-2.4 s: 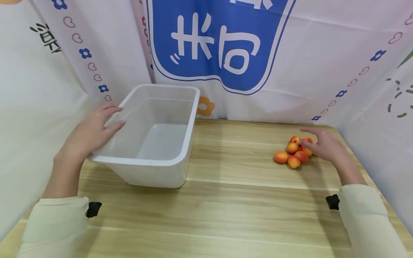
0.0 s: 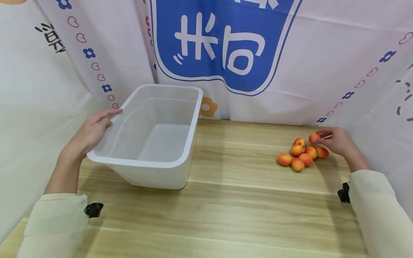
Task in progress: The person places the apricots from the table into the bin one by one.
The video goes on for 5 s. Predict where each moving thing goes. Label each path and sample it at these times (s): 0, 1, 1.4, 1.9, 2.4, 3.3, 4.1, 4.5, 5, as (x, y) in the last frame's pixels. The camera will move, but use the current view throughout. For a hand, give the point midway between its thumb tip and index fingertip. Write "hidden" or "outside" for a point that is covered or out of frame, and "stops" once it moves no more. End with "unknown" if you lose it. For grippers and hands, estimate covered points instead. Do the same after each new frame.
orange-red apricot: (314, 138) (282, 125) (267, 124) (241, 126) (219, 120) (182, 117) (153, 128) (148, 137) (153, 141)
right hand: (307, 137) (275, 125) (261, 124) (236, 125) (215, 121) (177, 116) (147, 128) (141, 137) (145, 141)

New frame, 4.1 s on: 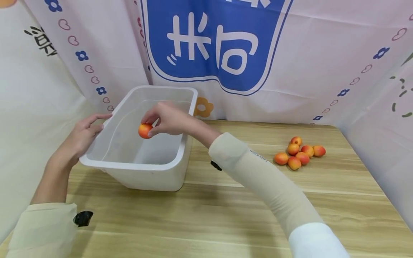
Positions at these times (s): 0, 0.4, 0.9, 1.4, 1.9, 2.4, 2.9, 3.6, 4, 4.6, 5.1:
orange-red apricot: (146, 130) (141, 139) (147, 144) (152, 145) (152, 156) stops
right hand: (140, 130) (135, 139) (139, 143) (143, 143) (146, 129) (171, 127) (207, 130) (254, 134) (271, 134) (285, 132) (287, 137)

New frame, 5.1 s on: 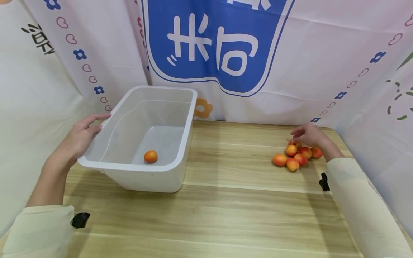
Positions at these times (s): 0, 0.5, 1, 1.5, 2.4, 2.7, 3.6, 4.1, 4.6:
orange-red apricot: (295, 143) (294, 143) (292, 139) (279, 129) (251, 121) (241, 119) (206, 116) (182, 117) (154, 123)
right hand: (285, 138) (285, 140) (283, 136) (271, 128) (245, 120) (235, 118) (201, 115) (177, 115) (150, 121)

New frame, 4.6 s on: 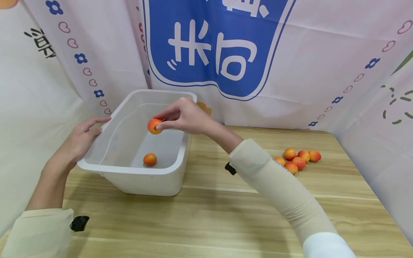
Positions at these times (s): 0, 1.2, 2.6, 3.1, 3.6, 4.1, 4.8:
orange-red apricot: (155, 126) (144, 141) (154, 149) (171, 161) hidden hidden hidden
right hand: (150, 124) (136, 141) (146, 147) (143, 144) (151, 132) (184, 124) (238, 121)

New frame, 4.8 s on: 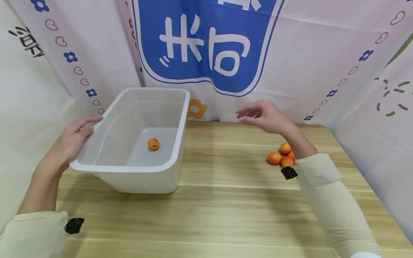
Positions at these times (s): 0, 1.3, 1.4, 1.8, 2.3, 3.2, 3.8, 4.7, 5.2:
orange-red apricot: (285, 148) (285, 148) (285, 150) (283, 148) (265, 135) (246, 130) (232, 121) (189, 113) (169, 118)
right hand: (232, 118) (274, 143) (274, 143) (271, 141) (257, 132) (239, 126) (225, 118) (182, 111) (162, 116)

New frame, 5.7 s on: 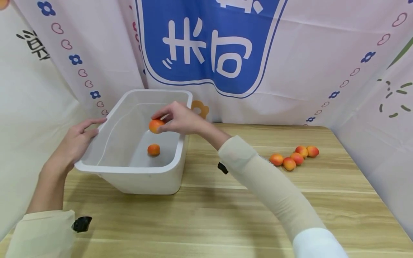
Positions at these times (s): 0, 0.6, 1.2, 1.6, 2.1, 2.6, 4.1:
orange-red apricot: (156, 126) (148, 132) (146, 139) (152, 143) (157, 146) (151, 156) (151, 156)
right hand: (149, 125) (140, 131) (139, 138) (145, 141) (148, 144) (145, 143) (240, 134)

